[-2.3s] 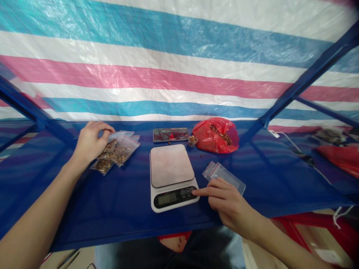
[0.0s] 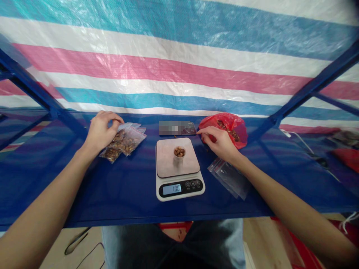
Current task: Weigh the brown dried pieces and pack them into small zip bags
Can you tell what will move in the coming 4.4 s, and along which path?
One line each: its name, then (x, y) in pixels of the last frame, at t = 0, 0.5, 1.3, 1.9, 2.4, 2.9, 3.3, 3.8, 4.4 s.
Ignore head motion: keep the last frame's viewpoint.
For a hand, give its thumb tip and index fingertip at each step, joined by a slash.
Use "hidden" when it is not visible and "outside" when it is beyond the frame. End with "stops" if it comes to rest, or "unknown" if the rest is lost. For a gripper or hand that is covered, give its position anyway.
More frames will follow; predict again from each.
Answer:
small clear plastic cup: (179, 155) (179, 155) (179, 155) (179, 155) (179, 155) (179, 155) (179, 155) (179, 155) (174, 134)
small clear zip bag: (232, 178) (232, 178) (232, 176) (187, 96) (177, 98) (171, 103) (160, 106) (158, 132) (158, 135)
left hand: (117, 122)/(123, 125) (122, 121)/(128, 125) (128, 122)/(135, 124) (194, 104)/(200, 99) (177, 103)/(180, 107) (170, 109)/(183, 102) (164, 112)/(174, 106) (163, 133)/(167, 130) (163, 136)/(167, 134)
right hand: (203, 135)/(196, 135) (204, 133)/(198, 130) (226, 164)/(227, 166) (192, 90)/(195, 94) (180, 99)/(178, 106) (181, 117)/(165, 111) (179, 121)/(153, 114) (180, 165)/(176, 138) (170, 141)/(168, 126)

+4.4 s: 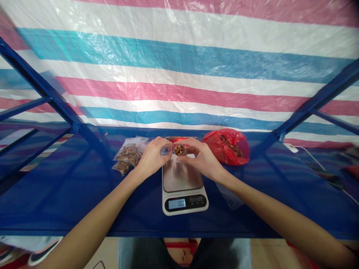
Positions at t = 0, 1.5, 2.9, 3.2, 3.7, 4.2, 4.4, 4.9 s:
small clear plastic cup: (179, 151) (196, 139) hidden hidden hidden hidden hidden hidden
small clear zip bag: (165, 151) (158, 150) (189, 159) (191, 162) (192, 165) (194, 172) (195, 174) (193, 166)
left hand: (170, 151)/(173, 150) (169, 141)/(167, 139) (183, 143)/(183, 154) (186, 145)/(185, 156) (188, 148)/(187, 158) (198, 156)/(192, 163) (197, 157)/(194, 166) (191, 149)/(189, 159)
right hand: (176, 157)/(174, 144) (196, 137)/(194, 135) (199, 149)/(200, 160) (199, 150)/(199, 160) (200, 152)/(202, 162) (196, 155)/(196, 163) (197, 156)/(198, 166) (202, 151)/(200, 160)

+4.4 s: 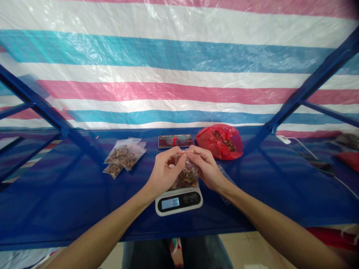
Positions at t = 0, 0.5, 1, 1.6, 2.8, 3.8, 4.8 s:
small clear zip bag: (186, 171) (183, 163) (185, 168) (185, 173) (127, 144) (131, 150) (131, 150)
left hand: (187, 153)/(185, 163) (180, 146)/(179, 156) (187, 151)/(182, 162) (188, 157)/(185, 167) (130, 127)/(124, 137) (121, 134)/(122, 133) (120, 137)/(125, 139)
right hand: (187, 152)/(189, 163) (191, 147)/(191, 156) (188, 152)/(187, 157) (186, 157)/(187, 164) (187, 138)/(182, 139) (187, 134)/(186, 136) (221, 140)/(214, 139)

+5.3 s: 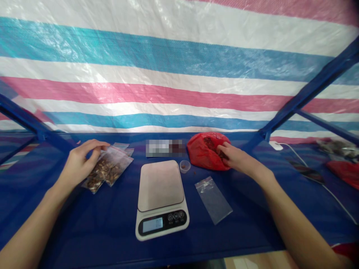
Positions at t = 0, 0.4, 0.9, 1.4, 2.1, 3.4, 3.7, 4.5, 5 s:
left hand: (102, 148)/(108, 147) (102, 149)/(110, 148) (106, 149)/(111, 150) (107, 150)/(114, 151) (108, 150)/(114, 151) (111, 154)/(119, 155) (111, 153)/(118, 155) (114, 154)/(120, 155) (115, 154)/(121, 156)
right hand: (225, 158)/(219, 156) (224, 149)/(217, 150) (192, 159)/(188, 162) (184, 163)/(181, 168) (228, 158)/(223, 156) (211, 159)/(203, 157) (218, 155)/(205, 154) (188, 165)/(179, 169) (186, 165)/(178, 165)

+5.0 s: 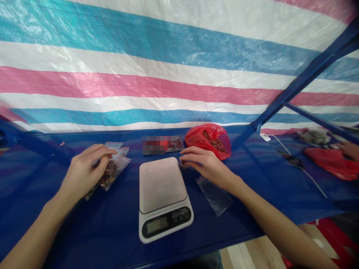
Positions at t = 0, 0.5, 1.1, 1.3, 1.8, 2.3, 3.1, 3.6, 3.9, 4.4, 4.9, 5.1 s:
right hand: (187, 161)/(179, 162) (221, 138)/(212, 137) (211, 153)/(202, 148) (206, 152)/(200, 151) (209, 156)/(202, 153) (210, 143)/(202, 144) (183, 159)/(182, 153) (182, 158)/(182, 152) (184, 158)/(184, 152) (187, 160)/(186, 154) (190, 150)/(187, 152) (189, 148)/(182, 151)

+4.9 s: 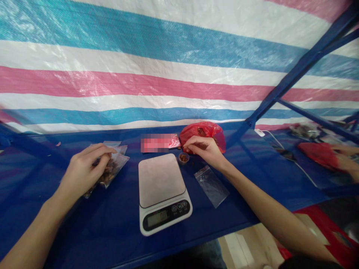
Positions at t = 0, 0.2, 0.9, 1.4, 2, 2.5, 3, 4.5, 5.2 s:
small clear plastic cup: (183, 158) (183, 158) (183, 158) (185, 156) stops
left hand: (109, 154)/(115, 154) (109, 154)/(115, 155) (109, 154)/(115, 155) (107, 153)/(114, 154) (108, 154)/(115, 154) (107, 154)/(114, 155) (131, 166)/(143, 155) (104, 151)/(110, 141) (104, 152)/(114, 142)
right hand: (187, 146)/(184, 148) (187, 145)/(180, 147) (183, 145)/(182, 147) (185, 160)/(174, 152) (179, 156)/(177, 156) (189, 151)/(185, 150) (195, 146)/(185, 146) (209, 144)/(201, 142) (210, 147)/(202, 149)

